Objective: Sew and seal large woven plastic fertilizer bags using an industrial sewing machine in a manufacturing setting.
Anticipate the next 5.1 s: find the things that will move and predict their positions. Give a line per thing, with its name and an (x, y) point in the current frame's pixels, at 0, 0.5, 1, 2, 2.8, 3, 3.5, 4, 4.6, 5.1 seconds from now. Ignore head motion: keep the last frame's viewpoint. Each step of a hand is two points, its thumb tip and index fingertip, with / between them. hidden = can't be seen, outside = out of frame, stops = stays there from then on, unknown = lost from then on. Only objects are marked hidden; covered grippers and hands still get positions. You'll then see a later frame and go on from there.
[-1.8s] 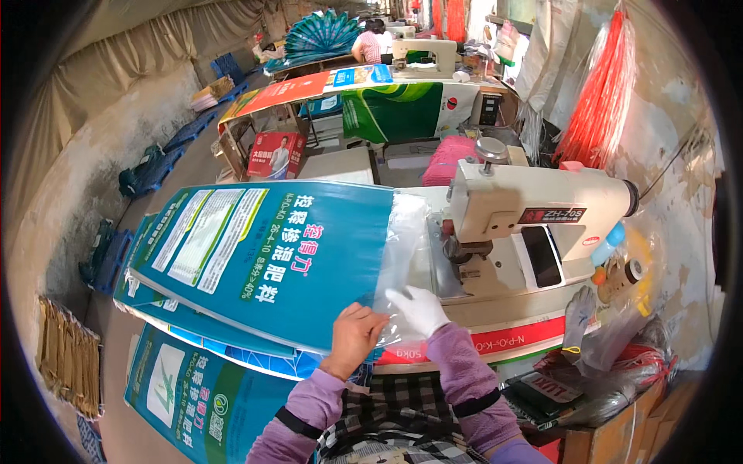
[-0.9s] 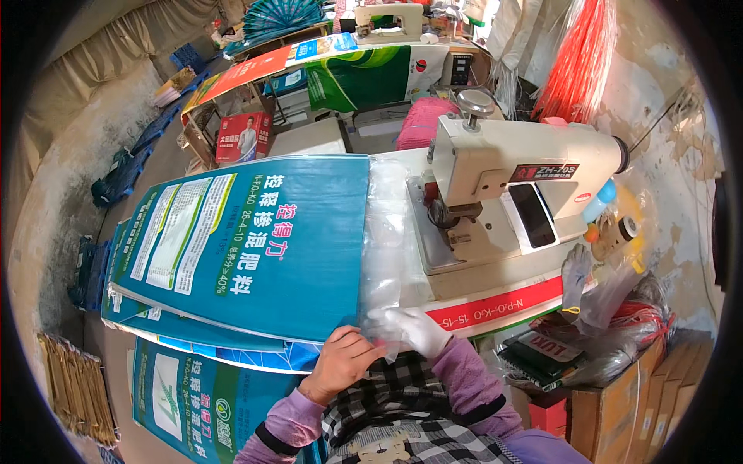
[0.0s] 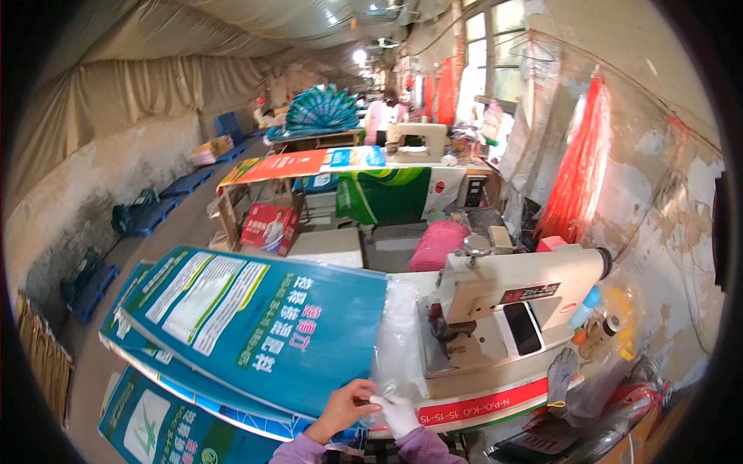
teal woven fertilizer bag with clear liner: (262, 326) (255, 324) (259, 325) (282, 325) (278, 327) (276, 327) (282, 336) (298, 355) (291, 359) (283, 359)
left hand: (369, 400)/(365, 379) (385, 403)/(380, 373) (334, 373)/(320, 360) (343, 392)/(330, 404) (337, 398)/(325, 408) (334, 397)/(324, 407) (324, 418)/(313, 424) (294, 446)/(288, 446) outside/(255, 455) (240, 455)/(238, 448)
right hand: (378, 396)/(374, 401) (379, 400)/(375, 398) (389, 399)/(393, 405) (334, 433)/(340, 429) (363, 401)/(394, 376) (344, 416)/(352, 408) (348, 407)/(364, 392) (368, 456)/(361, 450) (382, 382)/(403, 350) (404, 375)/(405, 367)

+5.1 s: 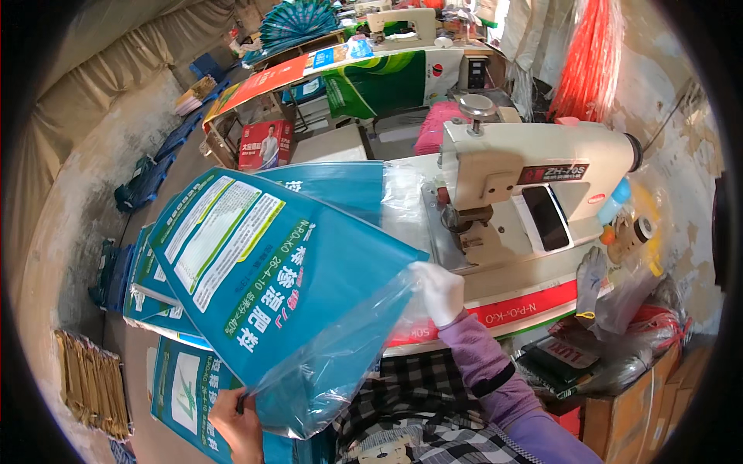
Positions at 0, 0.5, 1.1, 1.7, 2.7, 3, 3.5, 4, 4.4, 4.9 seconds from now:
teal woven fertilizer bag with clear liner: (273, 281) (264, 298) (340, 275) (352, 258) (358, 264) (346, 236) (343, 236) (339, 240) (338, 244) (368, 253)
left hand: (252, 399)/(248, 393) (207, 385)/(203, 375) (411, 221)/(421, 227) (412, 226)/(421, 229) (409, 233)/(421, 234) (438, 234)/(444, 220) (383, 312)/(404, 299) (379, 345)/(379, 341) (389, 356)/(401, 354) (388, 390)/(394, 387)
right hand: (414, 278)/(414, 269) (355, 329)/(339, 319) (469, 367)/(468, 355) (468, 378)/(463, 365) (475, 389)/(465, 378) (453, 368)/(446, 354) (463, 342)/(458, 327) (382, 318)/(382, 303) (398, 307)/(392, 290) (443, 364)/(443, 338)

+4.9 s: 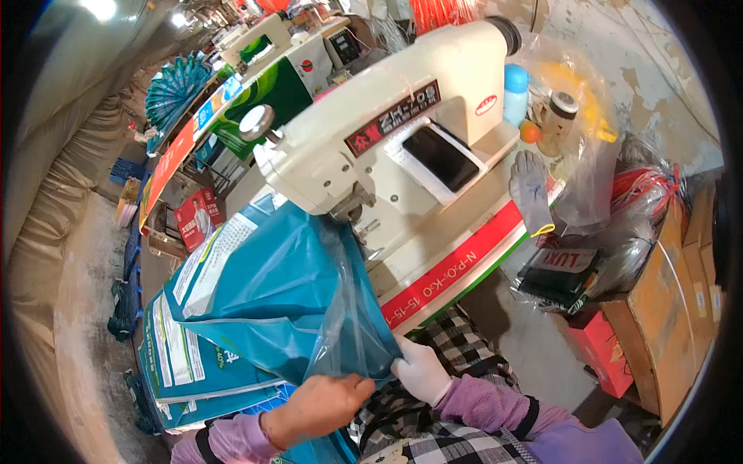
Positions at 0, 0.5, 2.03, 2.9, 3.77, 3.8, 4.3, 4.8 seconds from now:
teal woven fertilizer bag with clear liner: (269, 296) (267, 290) (263, 301) (260, 281) (202, 292) (204, 302) (245, 319) (245, 314)
left hand: (348, 404)/(353, 400) (343, 406)/(383, 377) (390, 384)/(389, 371) (357, 383)/(373, 357) (104, 345)/(101, 329) (119, 359)/(119, 344) (333, 248)/(328, 230) (341, 294)/(322, 246)
right hand: (396, 358)/(386, 333) (380, 354)/(378, 316) (399, 368)/(386, 344) (358, 262)/(356, 229) (329, 368)/(340, 351) (341, 385)/(347, 366) (400, 385)/(404, 379) (340, 283)/(344, 259)

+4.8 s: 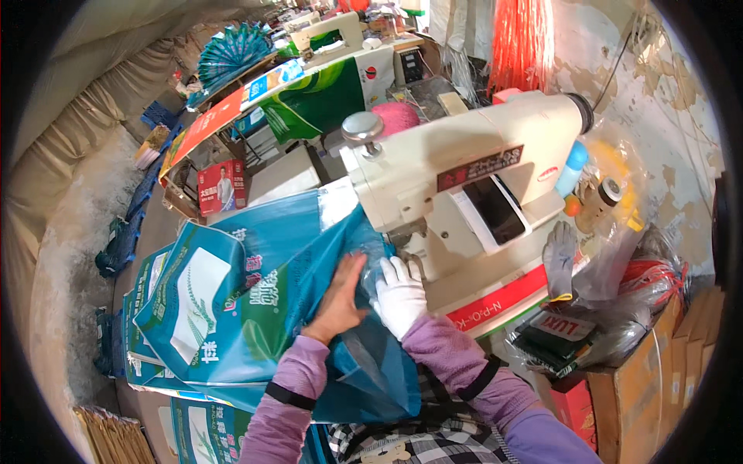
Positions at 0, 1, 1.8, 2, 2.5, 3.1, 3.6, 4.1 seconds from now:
teal woven fertilizer bag with clear liner: (265, 304) (261, 308) (274, 286) (265, 266) (223, 333) (202, 356) (199, 362) (190, 376)
left hand: (364, 309)/(362, 258) (395, 271)/(380, 250) (259, 384)/(249, 345) (237, 367)/(248, 338) (203, 411)/(191, 403) (254, 456)/(259, 455) (304, 317)/(286, 297) (238, 420)/(202, 423)
right hand: (371, 299)/(382, 278) (418, 419)/(407, 411) (393, 379)/(400, 367) (368, 360)/(367, 348) (295, 302)/(293, 280) (345, 323)/(339, 292) (354, 362)/(348, 365) (341, 370)/(326, 348)

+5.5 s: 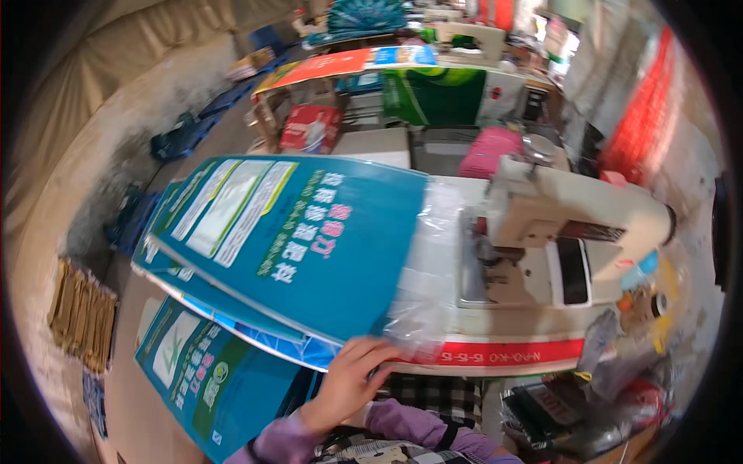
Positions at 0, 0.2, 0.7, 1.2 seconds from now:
left hand: (383, 375)/(387, 355) (404, 311)/(401, 298) (384, 328)/(389, 327) (389, 323)/(393, 296)
right hand: (325, 404)/(315, 398) (362, 410)/(352, 400) (419, 278)/(395, 289) (382, 302)/(375, 304)

